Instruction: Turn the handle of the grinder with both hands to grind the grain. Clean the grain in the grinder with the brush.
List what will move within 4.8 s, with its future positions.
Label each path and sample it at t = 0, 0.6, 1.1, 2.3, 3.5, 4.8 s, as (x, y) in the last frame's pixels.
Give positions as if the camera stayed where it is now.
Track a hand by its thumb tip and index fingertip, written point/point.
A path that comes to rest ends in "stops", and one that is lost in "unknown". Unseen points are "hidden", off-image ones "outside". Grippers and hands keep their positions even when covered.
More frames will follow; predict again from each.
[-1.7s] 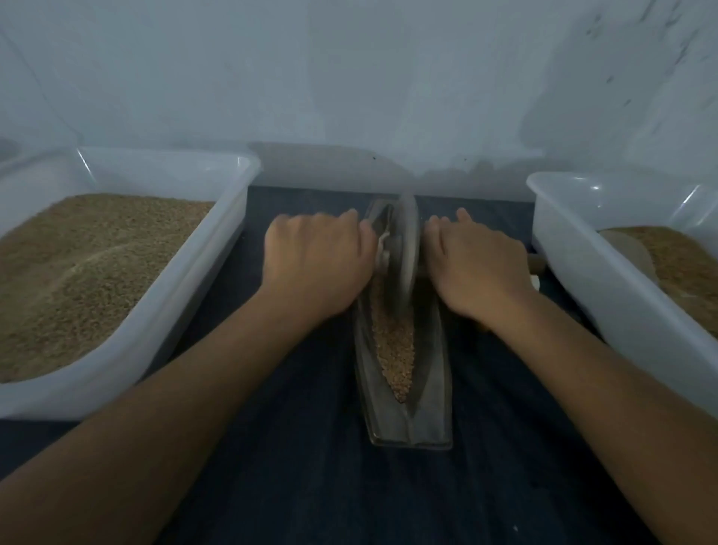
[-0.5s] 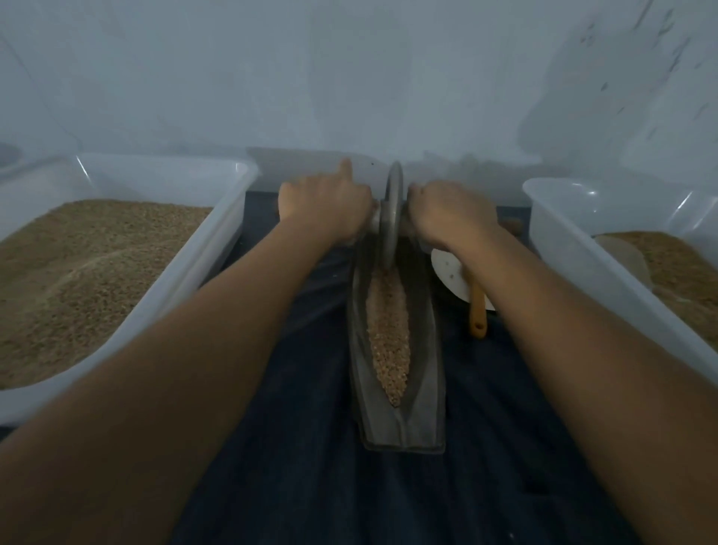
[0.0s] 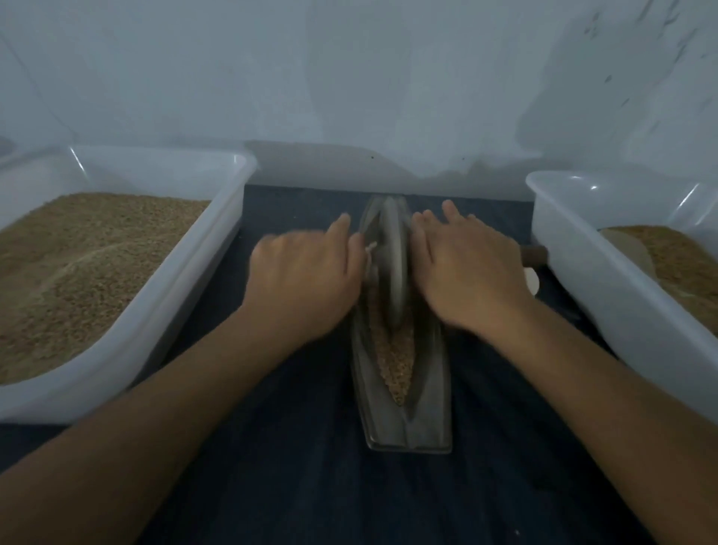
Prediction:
metal grinding wheel with handles: (395, 265) (395, 284) (387, 253) (377, 234) (338, 202) (352, 207)
orange-handled brush: (481, 295) (481, 295) (481, 295) (481, 295) (415, 212) (448, 216)
left hand: (357, 242)/(340, 245) (352, 255)/(345, 229) (354, 236)/(340, 234) (325, 214)/(319, 269) (299, 225)/(309, 251) (308, 218)/(316, 254)
right hand: (414, 227)/(414, 230) (425, 253)/(429, 231) (419, 223)/(425, 231) (515, 296)/(485, 280) (435, 180)/(441, 200) (488, 129)/(494, 163)

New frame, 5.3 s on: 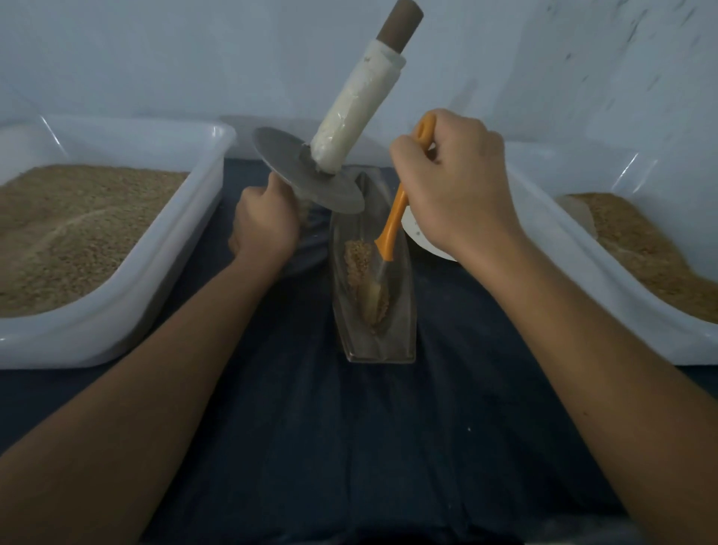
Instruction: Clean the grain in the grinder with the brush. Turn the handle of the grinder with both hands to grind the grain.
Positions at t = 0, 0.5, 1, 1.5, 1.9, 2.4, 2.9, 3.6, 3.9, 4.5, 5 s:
metal grinding wheel with handles: (316, 167) (321, 171) (325, 174) (330, 181) (353, 213) (363, 216) (363, 247) (366, 249) (365, 194) (370, 196) (368, 225)
orange-handled brush: (394, 222) (395, 222) (398, 213) (470, 175) (447, 251) (449, 239) stops
left hand: (281, 176)/(295, 208) (284, 174)/(297, 212) (279, 170)/(290, 214) (286, 167)/(286, 219) (305, 189)/(297, 237) (328, 181)/(305, 214) (331, 224)/(302, 263) (321, 218)/(303, 253) (327, 171)/(315, 183) (332, 169)/(319, 182) (331, 188)/(319, 175)
right hand: (408, 138)/(436, 166) (413, 144)/(434, 172) (431, 135)/(443, 165) (489, 153)/(484, 170) (456, 293)/(430, 250) (406, 166)/(429, 200) (421, 207)/(456, 255) (427, 211)/(445, 250) (410, 165)/(426, 200) (422, 180)/(428, 192) (421, 188)/(430, 229)

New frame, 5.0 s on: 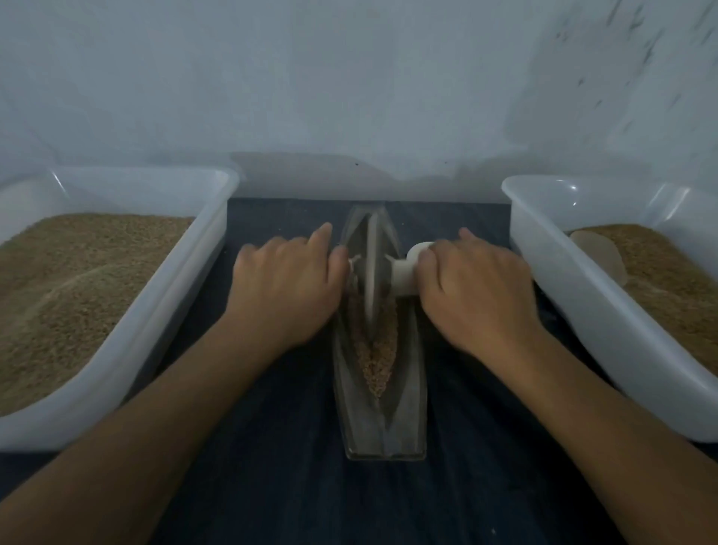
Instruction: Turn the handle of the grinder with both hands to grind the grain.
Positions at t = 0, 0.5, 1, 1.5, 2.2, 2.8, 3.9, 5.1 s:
metal grinding wheel with handles: (374, 275) (376, 306) (377, 295) (373, 250) (370, 276) (370, 268) (370, 238) (377, 224)
left hand: (334, 238)/(322, 221) (319, 281)/(296, 255) (329, 273)/(317, 243) (336, 226)/(322, 220) (334, 263)/(318, 235) (328, 255)/(312, 238) (333, 211)/(322, 228) (341, 192)/(332, 209)
right hand: (429, 237)/(441, 279) (440, 279)/(443, 270) (429, 269)/(435, 281) (420, 223)/(429, 256) (421, 252)/(425, 268) (415, 243)/(424, 263) (404, 205)/(417, 244) (411, 202)/(412, 227)

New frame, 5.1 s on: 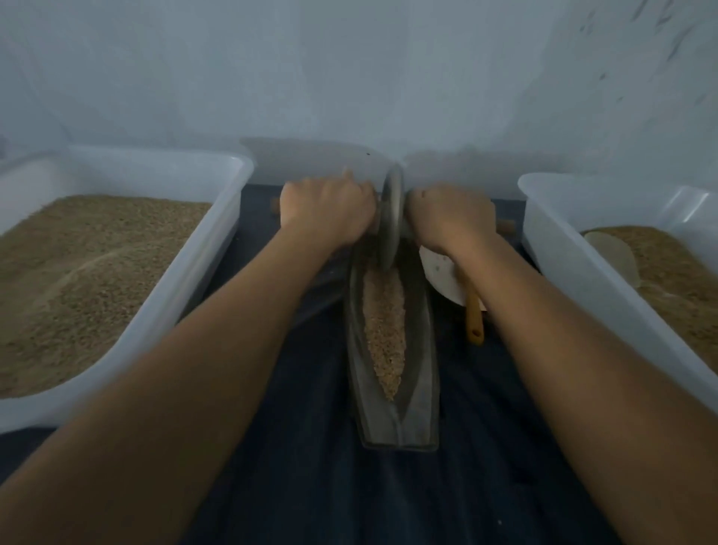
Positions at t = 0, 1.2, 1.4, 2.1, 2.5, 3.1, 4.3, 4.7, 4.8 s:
metal grinding wheel with handles: (392, 218) (391, 236) (389, 239) (383, 251) (395, 238) (389, 264) (391, 300) (388, 240) (391, 288)
left hand: (357, 184)/(346, 201) (359, 207)/(350, 208) (352, 211)/(342, 223) (350, 230)/(341, 234) (357, 204)/(347, 204) (358, 224)/(350, 214) (355, 260)/(343, 237) (359, 212)/(350, 218) (359, 257)/(349, 242)
right hand: (427, 198)/(427, 223) (419, 204)/(424, 225) (417, 212)/(423, 234) (410, 224)/(417, 246) (422, 205)/(423, 228) (415, 220)/(423, 248) (423, 259)/(427, 248) (415, 220)/(421, 245) (423, 257)/(422, 261)

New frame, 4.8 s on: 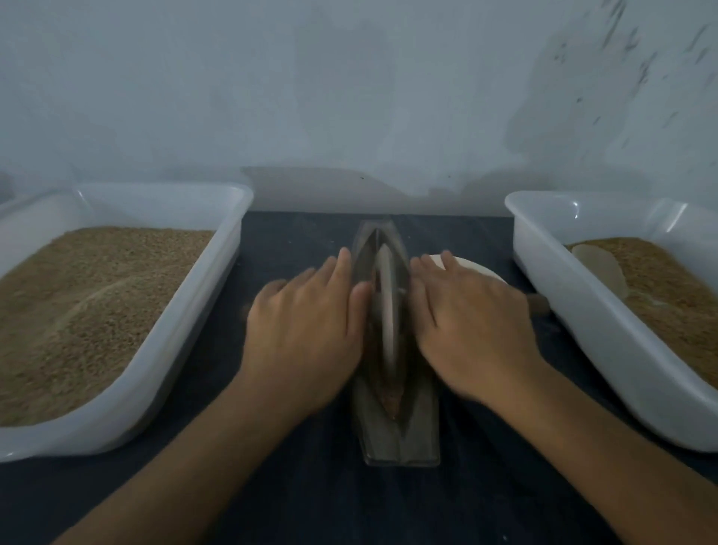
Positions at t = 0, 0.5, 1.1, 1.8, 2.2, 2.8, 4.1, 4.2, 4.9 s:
metal grinding wheel with handles: (388, 307) (386, 243) (377, 235) (382, 243) (380, 303) (400, 316) (385, 323) (381, 306) (389, 303)
left hand: (356, 278)/(346, 264) (359, 216)/(353, 233) (348, 211)/(345, 222) (357, 206)/(350, 225) (358, 266)/(362, 254) (371, 287)/(362, 259) (356, 294)/(352, 260) (358, 282)/(353, 249) (360, 264)/(356, 257)
right hand: (417, 276)/(417, 279) (413, 232)/(417, 253) (405, 213)/(414, 240) (407, 221)/(412, 246) (400, 266)/(411, 259) (422, 283)/(418, 304) (421, 287)/(432, 277) (412, 268)/(423, 265) (412, 256)/(421, 288)

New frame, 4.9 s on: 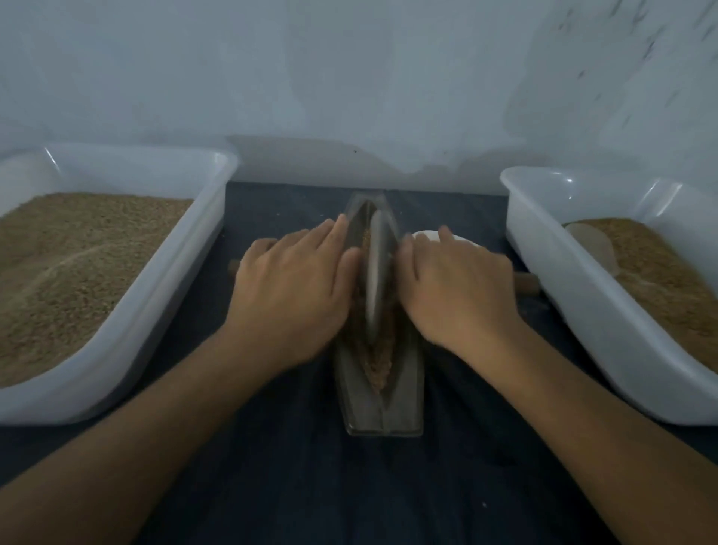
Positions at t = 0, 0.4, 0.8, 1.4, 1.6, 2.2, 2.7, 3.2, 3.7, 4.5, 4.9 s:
metal grinding wheel with handles: (377, 275) (365, 258) (373, 226) (376, 245) (383, 218) (361, 203) (376, 262) (373, 281) (367, 242) (374, 273) (380, 217)
left hand: (348, 233)/(344, 227) (339, 243)/(334, 229) (344, 194)/(336, 205) (348, 212)/(335, 181) (358, 195)/(342, 165) (337, 196)/(332, 198) (348, 235)/(336, 208) (339, 248)/(341, 228) (339, 215)/(334, 212) (337, 246)/(333, 215) (350, 183)/(342, 176)
right hand: (402, 226)/(411, 261) (402, 227)/(416, 269) (401, 195)/(413, 229) (401, 206)/(406, 212) (406, 203)/(408, 224) (380, 171)/(394, 191) (392, 224)/(393, 220) (394, 245)/(396, 236) (380, 209)/(394, 218) (389, 239)/(382, 240) (395, 196)/(397, 216)

